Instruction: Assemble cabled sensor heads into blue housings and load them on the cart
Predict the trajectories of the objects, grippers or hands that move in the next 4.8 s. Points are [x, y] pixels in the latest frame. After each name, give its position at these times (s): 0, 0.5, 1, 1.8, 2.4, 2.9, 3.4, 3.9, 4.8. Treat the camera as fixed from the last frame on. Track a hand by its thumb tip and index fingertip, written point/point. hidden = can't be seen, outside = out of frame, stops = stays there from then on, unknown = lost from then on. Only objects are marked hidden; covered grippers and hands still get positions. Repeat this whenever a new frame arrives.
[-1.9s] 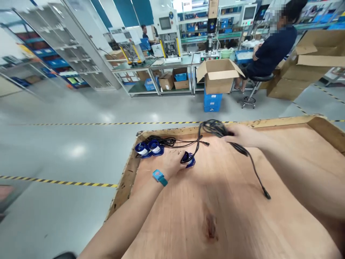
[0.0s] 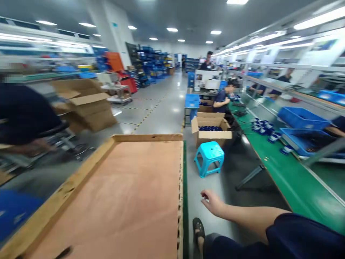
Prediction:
blue housings with black cables: hidden hidden hidden [260, 125] [258, 125] [259, 126] [257, 131] stops
right hand: [203, 202]/[200, 198] [240, 193]/[238, 189] [256, 175]/[257, 174] [260, 131]/[262, 128] [258, 128]/[256, 129] [258, 129]/[258, 130] [257, 135]/[257, 136] [258, 135]/[258, 136] [260, 136]/[259, 137]

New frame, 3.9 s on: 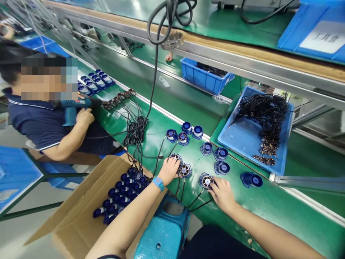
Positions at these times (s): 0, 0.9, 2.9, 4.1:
left hand: [179, 175]/[181, 160] [178, 181]/[183, 175] unknown

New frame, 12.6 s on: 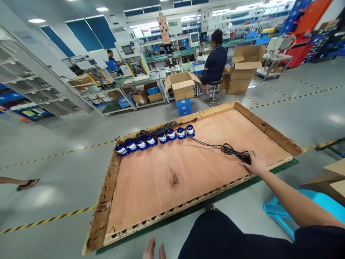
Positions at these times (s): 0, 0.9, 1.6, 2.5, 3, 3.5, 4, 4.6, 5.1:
left hand: [164, 224]/[159, 219] [190, 132]/[183, 127] [191, 133]/[187, 124] unknown
right hand: [242, 161]/[249, 152] [208, 105]/[211, 109] [190, 123]/[190, 122] [262, 186]/[262, 183] outside outside outside outside outside

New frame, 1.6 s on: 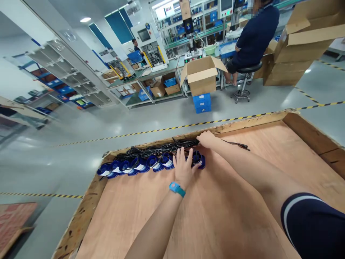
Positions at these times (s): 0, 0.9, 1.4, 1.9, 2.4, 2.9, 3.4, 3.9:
right hand: [199, 143]/[200, 141] outside unknown

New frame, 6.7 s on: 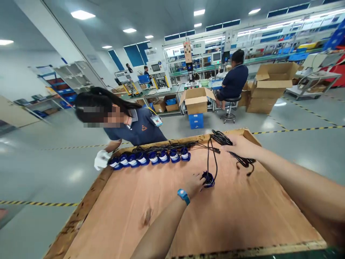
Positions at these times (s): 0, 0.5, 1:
blue housings with black cables: [208, 179] [205, 151] [203, 150]
left hand: [206, 184]/[204, 182] [202, 157]/[200, 148] [192, 152]/[196, 147]
right hand: [219, 148]/[223, 147] [186, 139]/[186, 135] [204, 152]/[200, 145]

